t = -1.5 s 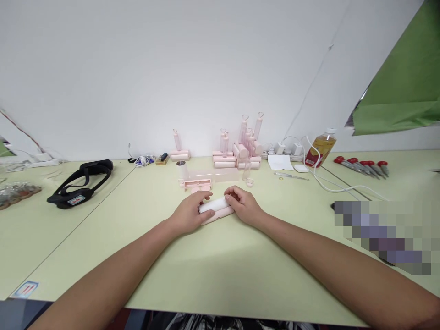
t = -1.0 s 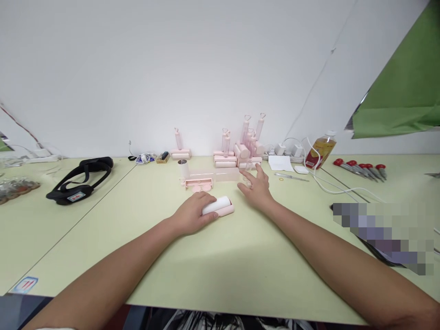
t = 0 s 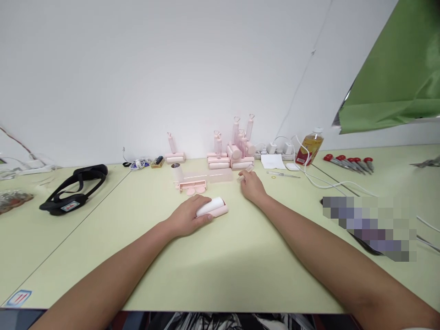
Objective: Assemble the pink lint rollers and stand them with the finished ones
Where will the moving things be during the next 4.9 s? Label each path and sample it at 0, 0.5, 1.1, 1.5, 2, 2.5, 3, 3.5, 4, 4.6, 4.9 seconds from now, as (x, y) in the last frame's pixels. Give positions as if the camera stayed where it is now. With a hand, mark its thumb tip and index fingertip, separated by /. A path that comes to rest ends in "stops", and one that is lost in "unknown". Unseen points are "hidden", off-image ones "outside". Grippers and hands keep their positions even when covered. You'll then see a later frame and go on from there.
pink roller head with white roll: (212, 208) (212, 209) (207, 214) stops
clear handle with pink heart loop: (243, 177) (242, 177) (210, 201) (209, 196) (214, 190) (218, 188) (218, 192) (219, 193) (218, 193) stops
left hand: (212, 215)/(212, 203) (212, 218)/(212, 204) (210, 211)/(211, 203) (206, 205)/(207, 200) (203, 202)/(205, 191) (204, 206)/(207, 192) (203, 205)/(207, 197) (204, 204)/(206, 203) (203, 206)/(200, 212) (203, 209)/(198, 214) (203, 210)/(198, 216)
right hand: (243, 180)/(238, 175) (243, 180)/(237, 174) (210, 203)/(209, 196) (210, 204)/(207, 196) (211, 201)/(208, 197) (213, 199)/(211, 187) (212, 201)/(212, 194) (213, 201)/(214, 195) (212, 203)/(212, 196) (212, 205)/(211, 198) (211, 207)/(211, 200)

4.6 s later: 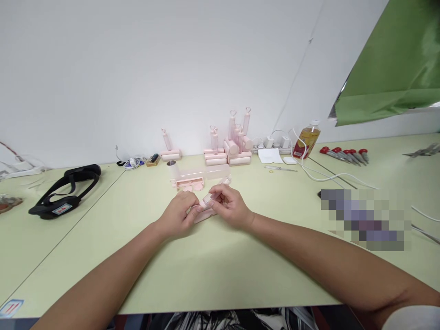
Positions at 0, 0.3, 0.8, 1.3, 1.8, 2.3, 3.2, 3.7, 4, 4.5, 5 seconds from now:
pink roller head with white roll: (203, 212) (203, 213) (205, 211) (208, 211) (204, 210) (207, 207) (209, 203) (206, 203) (190, 192) (186, 190) (184, 199)
clear handle with pink heart loop: (215, 192) (214, 193) (218, 192) (219, 188) (210, 197) (211, 204) (213, 217) (228, 187) (228, 197) (225, 206) (227, 200)
left hand: (201, 207)/(196, 212) (201, 208)/(196, 215) (204, 206)/(198, 214) (206, 203)/(201, 213) (200, 201)/(192, 212) (205, 207)/(197, 220) (208, 216)/(200, 222) (210, 213)/(206, 201) (190, 189)/(193, 188) (186, 192)/(189, 184) (190, 207)/(197, 199)
right hand: (210, 203)/(209, 195) (209, 205)/(209, 197) (211, 202)/(213, 197) (215, 200)/(212, 189) (211, 200)/(211, 196) (215, 211)/(216, 212) (209, 224)/(218, 226) (222, 177)/(220, 192) (219, 202)/(214, 192) (215, 213)/(209, 198) (216, 203)/(210, 196)

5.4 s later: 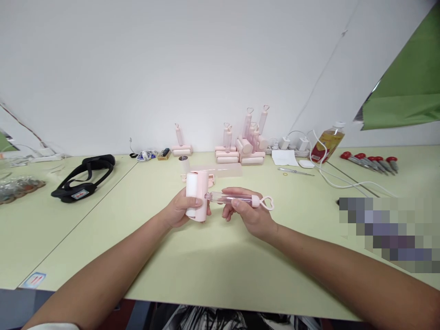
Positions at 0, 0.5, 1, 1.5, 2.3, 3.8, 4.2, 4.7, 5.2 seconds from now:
pink roller head with white roll: (197, 195) (201, 198) (207, 196) (210, 188) (207, 182) (216, 194) (213, 191) (212, 189) (213, 192)
clear handle with pink heart loop: (240, 200) (240, 201) (236, 207) (216, 224) (206, 216) (196, 218) (193, 216) (193, 214) (192, 218)
translucent pink roller cover: (229, 170) (229, 170) (229, 170) (229, 170) (229, 170) (234, 167) (220, 176) (215, 180) (216, 186)
left hand: (205, 204)/(209, 198) (210, 206)/(213, 201) (214, 195)/(210, 185) (206, 188)/(201, 180) (204, 186)/(200, 183) (212, 188)/(205, 188) (207, 185)/(201, 185) (207, 184)/(198, 186) (210, 187)/(200, 189)
right hand: (230, 200)/(221, 193) (229, 202)/(221, 195) (219, 215)/(215, 194) (219, 211)/(212, 206) (222, 209)/(216, 210) (235, 170)/(232, 170) (223, 180)/(219, 173) (221, 180)/(213, 172) (222, 191)/(210, 182)

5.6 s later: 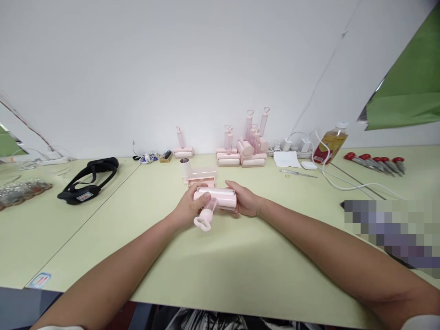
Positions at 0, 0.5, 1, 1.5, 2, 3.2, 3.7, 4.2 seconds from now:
pink roller head with white roll: (217, 199) (211, 195) (221, 204) (222, 207) (224, 168) (185, 157) stops
clear handle with pink heart loop: (208, 214) (211, 183) (224, 178) (228, 178) (223, 143) (180, 140) stops
translucent pink roller cover: (219, 203) (213, 201) (221, 210) (221, 212) (224, 174) (185, 160) stops
left hand: (211, 193)/(208, 186) (204, 183)/(204, 191) (210, 189)/(212, 206) (209, 188)/(210, 208) (209, 187)/(214, 200) (223, 212)/(221, 216) (224, 207)/(222, 211) (224, 209)/(222, 212)
right hand: (223, 183)/(217, 202) (210, 194)/(210, 186) (229, 173)/(234, 178) (223, 184)/(225, 185) (222, 137)/(233, 141) (179, 141)/(183, 140) (192, 168)/(185, 158) (180, 163)/(183, 157)

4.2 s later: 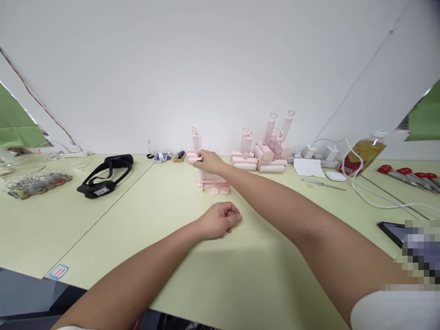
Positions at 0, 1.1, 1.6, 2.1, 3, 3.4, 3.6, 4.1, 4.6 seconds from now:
white lint paper roll: (200, 169) (269, 205) (266, 208) (260, 213) (255, 220) (255, 218) (259, 212) (261, 208) (268, 211)
pink round end cap: (214, 192) (215, 191) (218, 200) (222, 212) (241, 215) (239, 212) (242, 205) (247, 201) hidden
left hand: (242, 217)/(238, 220) (213, 195)/(213, 191) (224, 215)/(217, 217) (225, 218)/(223, 216) (243, 222)/(238, 214) (243, 225)/(238, 201) (242, 222)/(236, 190) (232, 209)/(228, 190) (230, 213)/(221, 207)
right hand: (195, 164)/(198, 158) (261, 202)/(266, 180) (256, 215)/(255, 203) (251, 225)/(246, 205) (250, 232)/(241, 211) (251, 229)/(242, 209) (252, 221)/(245, 203) (253, 213)/(250, 194) (260, 204)/(259, 185)

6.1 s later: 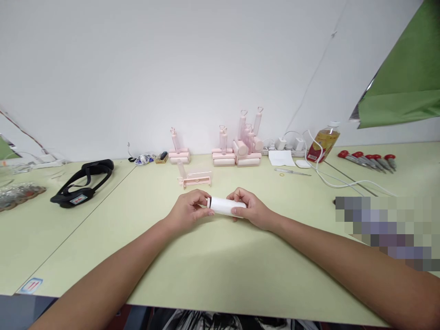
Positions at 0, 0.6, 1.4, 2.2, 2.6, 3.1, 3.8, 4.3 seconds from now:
white lint paper roll: (228, 207) (230, 204) (235, 197) (231, 201) (228, 198) (228, 196) (228, 195) (223, 202)
pink round end cap: (208, 203) (213, 199) (220, 191) (213, 200) (212, 201) (213, 200) (219, 206) (214, 215)
pink roller housing: (197, 182) (197, 182) (197, 182) (198, 182) (199, 182) (201, 184) (207, 195) (215, 198)
left hand: (214, 213)/(204, 210) (216, 216)/(214, 196) (215, 217)/(220, 189) (193, 193)/(190, 194) (193, 194)/(189, 193) (194, 197)/(192, 193) (200, 202)/(200, 202) (209, 196)/(212, 195)
right hand: (231, 211)/(238, 204) (234, 205)/(235, 199) (238, 194)/(236, 192) (235, 199)/(234, 192) (235, 194)/(235, 188) (235, 195)/(236, 186) (234, 187)/(235, 185) (230, 193)/(229, 192)

